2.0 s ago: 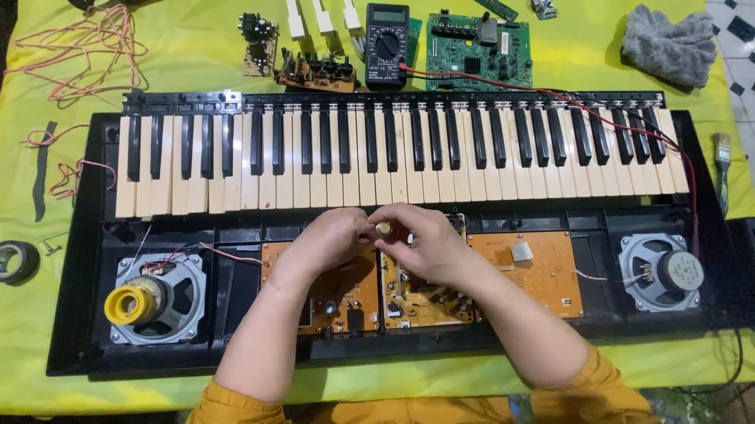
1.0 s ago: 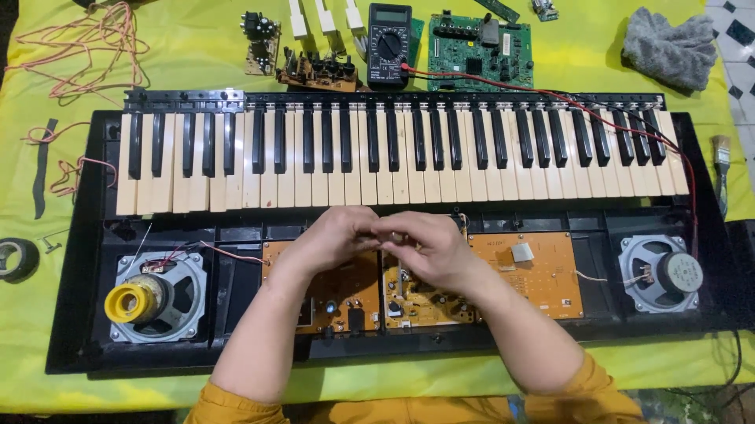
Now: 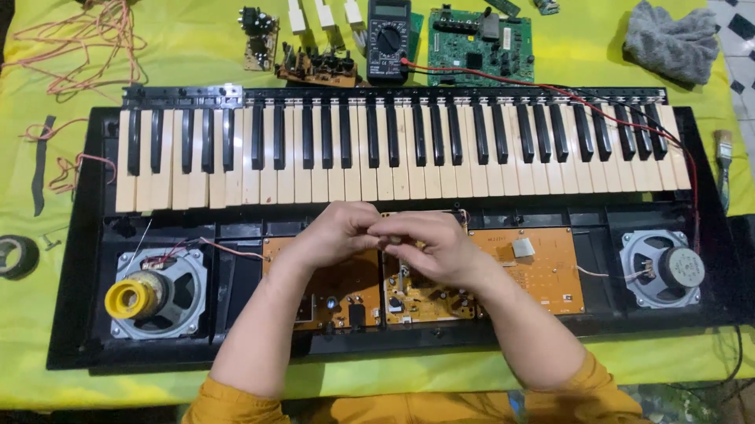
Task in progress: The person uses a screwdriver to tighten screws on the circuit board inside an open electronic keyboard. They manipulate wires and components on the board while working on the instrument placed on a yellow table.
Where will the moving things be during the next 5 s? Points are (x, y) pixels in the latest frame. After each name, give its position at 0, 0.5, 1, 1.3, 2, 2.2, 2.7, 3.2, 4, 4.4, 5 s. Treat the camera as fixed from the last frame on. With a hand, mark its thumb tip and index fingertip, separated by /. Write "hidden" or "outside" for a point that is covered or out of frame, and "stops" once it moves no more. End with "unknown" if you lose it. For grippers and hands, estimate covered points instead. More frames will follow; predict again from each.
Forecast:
clear-handled screwdriver with gold cap: (385, 240) (392, 225) (390, 222) (383, 220) (372, 220) (373, 221) (369, 218) hidden hidden hidden (383, 221)
left hand: (388, 247)/(380, 242) (394, 232)/(381, 229) (385, 239)/(388, 228) (386, 237)/(373, 229) (386, 236)/(359, 228) (384, 237)/(360, 228) (382, 237)/(365, 230) (387, 248)/(371, 242) (380, 247)/(378, 239) (368, 239)/(369, 228) (371, 233)/(362, 233)
right hand: (384, 242)/(368, 227) (375, 225)/(389, 216) (376, 230)/(377, 212) (377, 221)/(380, 207) (368, 228)/(364, 218) (369, 226)/(365, 218) (365, 228)/(367, 214) (361, 235)/(368, 232) (367, 243)/(361, 232) (374, 234)/(357, 218) (379, 230)/(361, 214)

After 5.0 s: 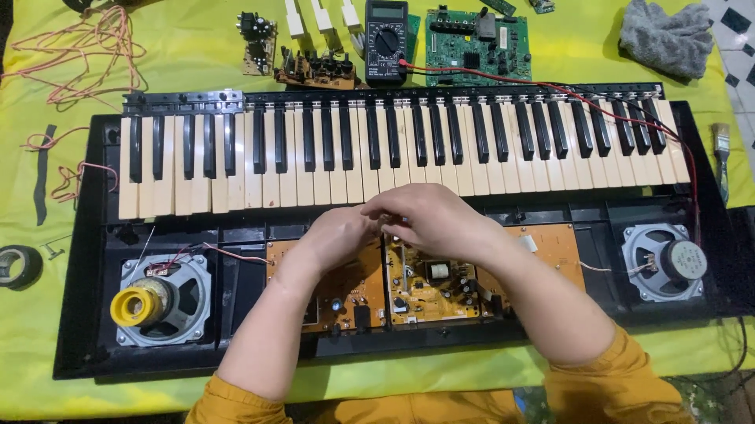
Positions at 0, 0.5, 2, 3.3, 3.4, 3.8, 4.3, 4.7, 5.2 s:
clear-handled screwdriver with gold cap: (387, 220) (404, 231) (419, 222) (401, 228) (400, 229) (407, 229) (401, 230) (401, 231) (400, 223)
left hand: (374, 234)/(365, 233) (381, 244)/(370, 241) (378, 238)/(373, 240) (370, 240)/(371, 236) (371, 241)/(373, 236) (369, 242)/(373, 237) (371, 243)/(374, 237) (371, 243)/(373, 237) (385, 243)/(383, 237)
right hand: (384, 229)/(365, 214) (397, 237)/(385, 222) (399, 228)/(397, 217) (382, 234)/(385, 224) (382, 234)/(386, 223) (386, 233)/(389, 224) (383, 235)/(386, 225) (381, 236)/(386, 225) (377, 229)/(387, 217)

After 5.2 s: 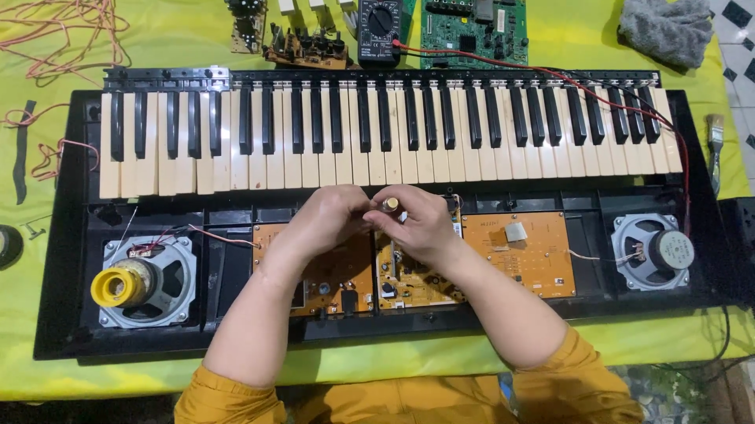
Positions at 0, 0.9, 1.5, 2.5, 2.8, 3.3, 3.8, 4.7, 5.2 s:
clear-handled screwdriver with gold cap: (388, 206) (379, 213) (380, 218) (377, 221) (382, 204) (380, 216) (384, 205) (372, 215) (379, 208)
right hand: (365, 211)/(375, 199) (374, 216)/(368, 198) (380, 222)/(374, 210) (372, 224)/(364, 212) (371, 208)/(375, 196) (371, 223)/(367, 211) (368, 210)/(376, 198) (359, 221)/(367, 213) (362, 213)/(379, 208)

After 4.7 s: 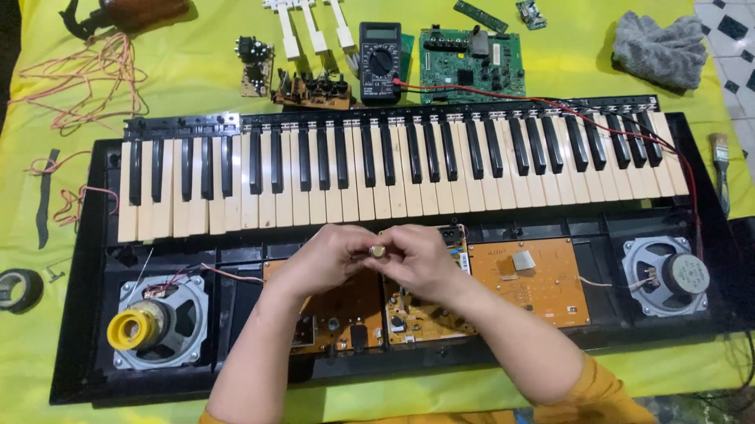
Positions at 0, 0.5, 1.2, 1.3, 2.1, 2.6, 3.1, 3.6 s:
clear-handled screwdriver with gold cap: (377, 251) (384, 243) (442, 265) (457, 275) (487, 293) (420, 346) (413, 350) (414, 350)
left hand: (384, 267)/(387, 259) (386, 256)/(374, 247) (379, 292)/(382, 290) (380, 318)/(393, 326) (383, 336)/(380, 333) (374, 320)/(381, 321) (362, 290)/(370, 289) (369, 316)/(372, 313)
right hand: (364, 258)/(372, 250) (368, 249)/(385, 243) (426, 274)/(434, 262) (445, 284)/(449, 276) (480, 300)/(480, 289) (395, 362)/(405, 344) stops

